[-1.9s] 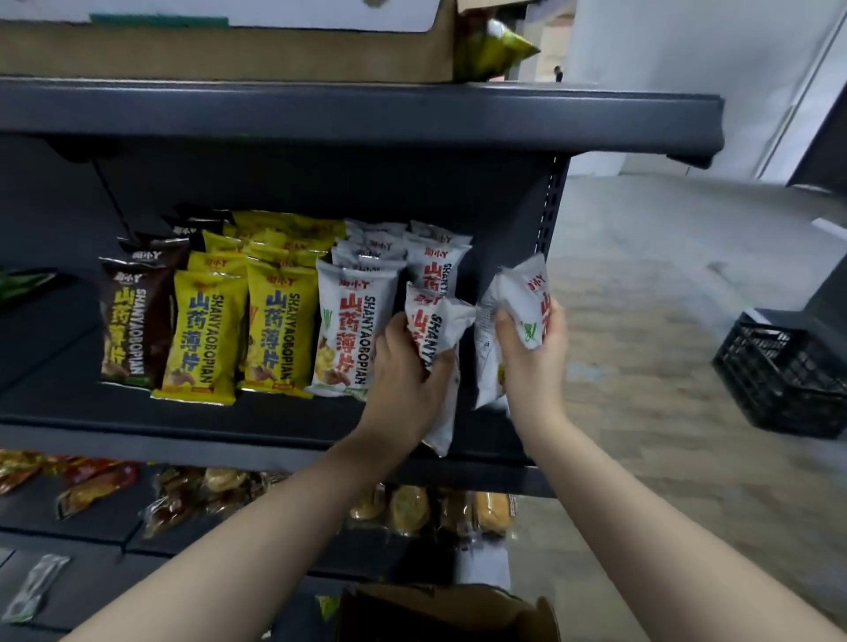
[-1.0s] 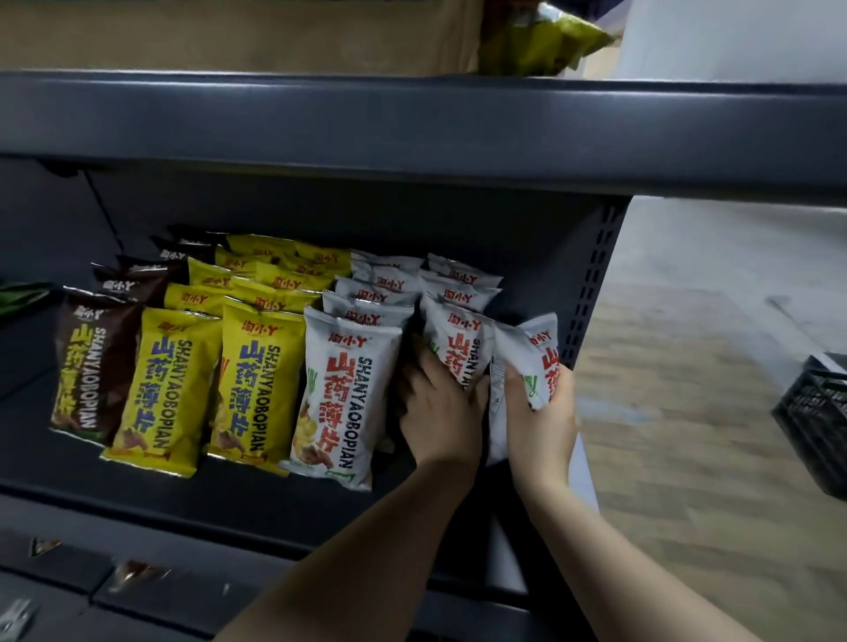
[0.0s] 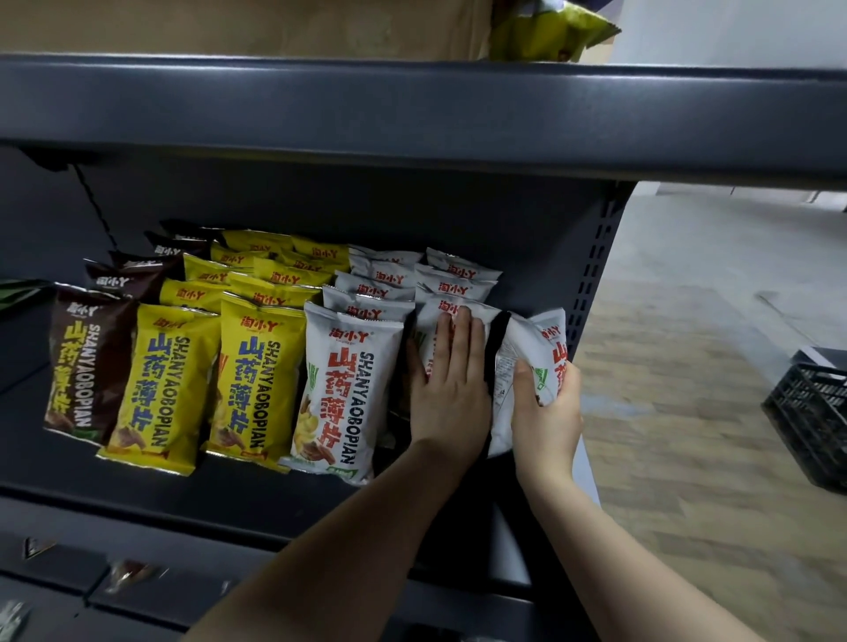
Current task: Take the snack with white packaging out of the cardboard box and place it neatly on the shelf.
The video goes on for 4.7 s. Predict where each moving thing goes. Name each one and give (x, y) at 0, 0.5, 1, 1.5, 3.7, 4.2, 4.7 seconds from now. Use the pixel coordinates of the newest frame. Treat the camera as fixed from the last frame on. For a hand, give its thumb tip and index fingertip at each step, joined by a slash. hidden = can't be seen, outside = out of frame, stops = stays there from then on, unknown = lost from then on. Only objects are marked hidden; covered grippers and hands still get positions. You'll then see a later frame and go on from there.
white yam chip bag: (454, 355) (456, 309) stops
white yam chip bag: (529, 373) (487, 381) (468, 379) (460, 379) hidden hidden hidden
left hand: (477, 380)/(462, 327) (488, 347)/(476, 334) (457, 408)/(423, 344) (446, 417)/(423, 351) outside unknown
right hand: (526, 359)/(540, 354) (459, 441)/(501, 380) (458, 418)/(448, 407) (462, 350)/(463, 325) outside unknown

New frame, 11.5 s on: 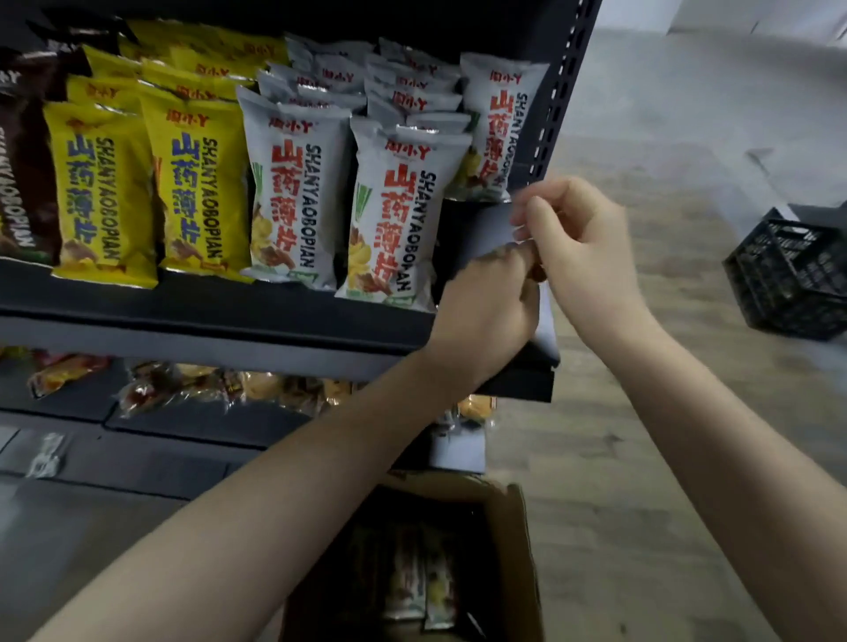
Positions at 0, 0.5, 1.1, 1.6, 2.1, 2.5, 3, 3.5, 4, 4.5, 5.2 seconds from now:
white yam chip bag: hidden (346, 578) (346, 578) (358, 546) (360, 537) (361, 548) (372, 581) outside hidden (314, 288) (333, 197)
white yam chip bag: (406, 576) (406, 576) (406, 576) (411, 557) (404, 554) (402, 559) (437, 569) (452, 566) (446, 551) (547, 220) (499, 134)
left hand: (516, 264)/(517, 264) (383, 533)/(398, 525) (381, 568)/(369, 566) (389, 566)/(357, 547) (388, 552)/(354, 543) (395, 547)/(367, 530) (386, 548)/(385, 557) (372, 545)/(359, 572) (269, 586)/(304, 443) (375, 277)/(319, 212) (377, 255)/(335, 230)
right hand: (535, 200)/(514, 201) (401, 521)/(388, 528) (399, 577)/(405, 569) (396, 573)/(415, 566) (405, 556)/(402, 571) (397, 560)/(403, 570) (421, 555)/(438, 565) (429, 556)/(438, 540) (414, 529)/(433, 449) (531, 188)/(573, 171) (478, 96)/(529, 112)

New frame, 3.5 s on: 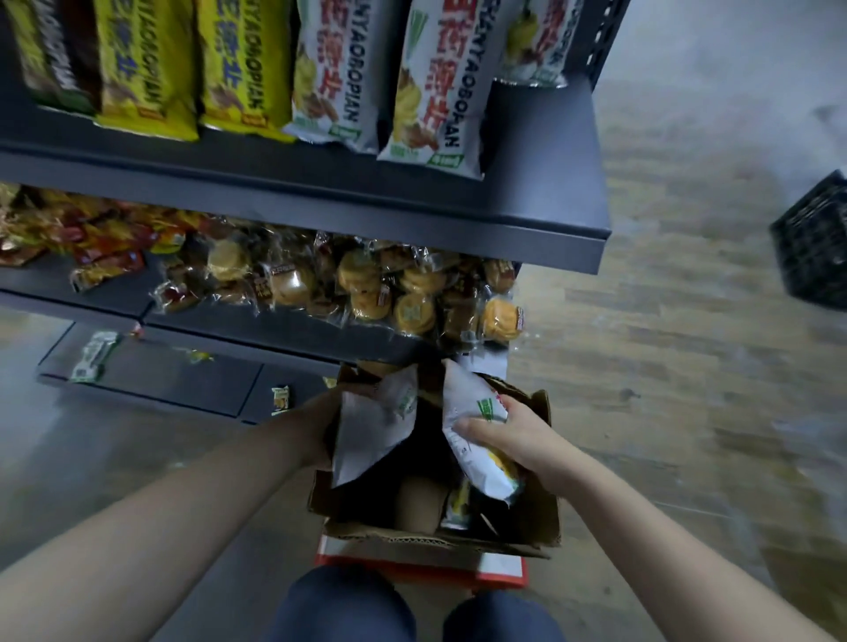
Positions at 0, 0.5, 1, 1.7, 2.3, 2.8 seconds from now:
white yam chip bag: (375, 424) hidden outside outside outside outside
white yam chip bag: (479, 430) (506, 317) outside outside outside outside
left hand: (400, 412)/(388, 430) (327, 326)/(347, 269) (437, 62)/outside (431, 80)/(392, 27) (446, 23)/outside outside
right hand: (453, 428)/(462, 419) (462, 332)/(482, 271) outside outside (520, 30)/outside outside

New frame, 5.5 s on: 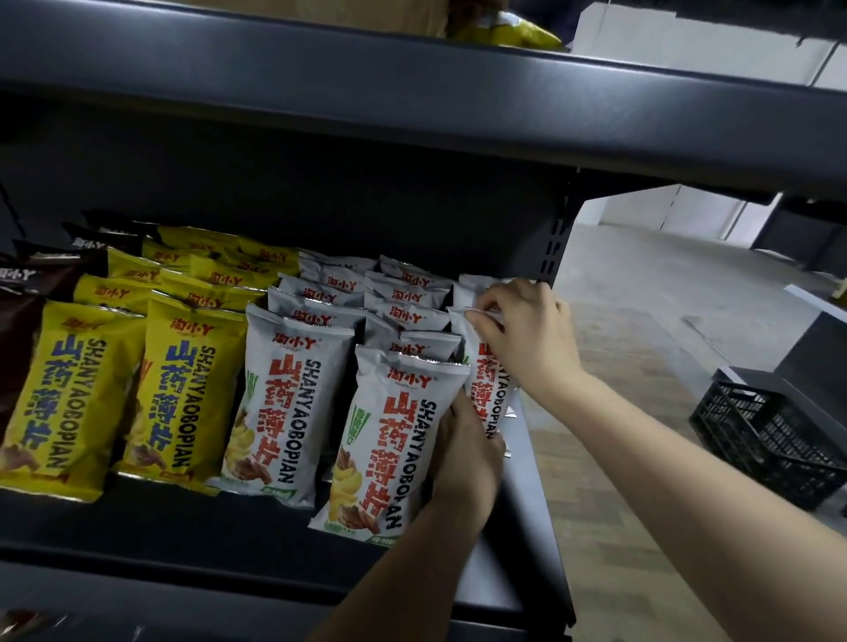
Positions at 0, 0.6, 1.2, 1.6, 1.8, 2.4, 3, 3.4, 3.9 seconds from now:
white yam chip bag: (392, 443) (392, 443) (392, 443) (392, 443) (399, 431) (396, 414) (393, 423) (394, 416) (395, 415)
left hand: (494, 422)/(456, 368) (515, 402)/(441, 373) (496, 430)/(449, 387) (480, 506)/(498, 415) (400, 509)/(372, 427) (403, 480)/(335, 406) (271, 486)/(267, 392) (285, 475)/(261, 390) (234, 503)/(249, 438)
right hand: (470, 308)/(482, 306) (535, 291)/(531, 302) (478, 350)/(485, 391) (519, 374)/(502, 382) (429, 436)/(423, 423) (373, 440)/(386, 400) (330, 482)/(389, 406) (327, 470)/(387, 410) (348, 469)/(385, 422)

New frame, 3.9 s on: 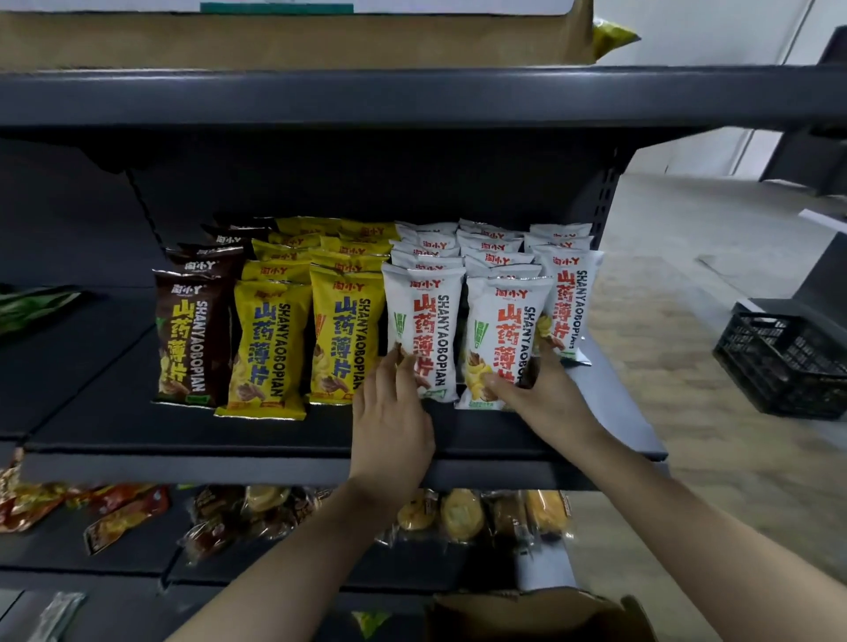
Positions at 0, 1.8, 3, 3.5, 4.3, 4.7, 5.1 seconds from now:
white yam chip bag: hidden outside (560, 629) (608, 484) (636, 340) (598, 327) (577, 313)
left hand: (409, 409)/(408, 365) outside (530, 578)/(538, 572) (617, 401)/(598, 421) (639, 264)/(620, 243) (612, 394)/(555, 323) (594, 334)/(532, 308)
right hand: (485, 377)/(503, 343) outside outside (587, 553)/(609, 459) (599, 362)/(641, 316) (611, 307)/(602, 304) (581, 294)/(581, 293)

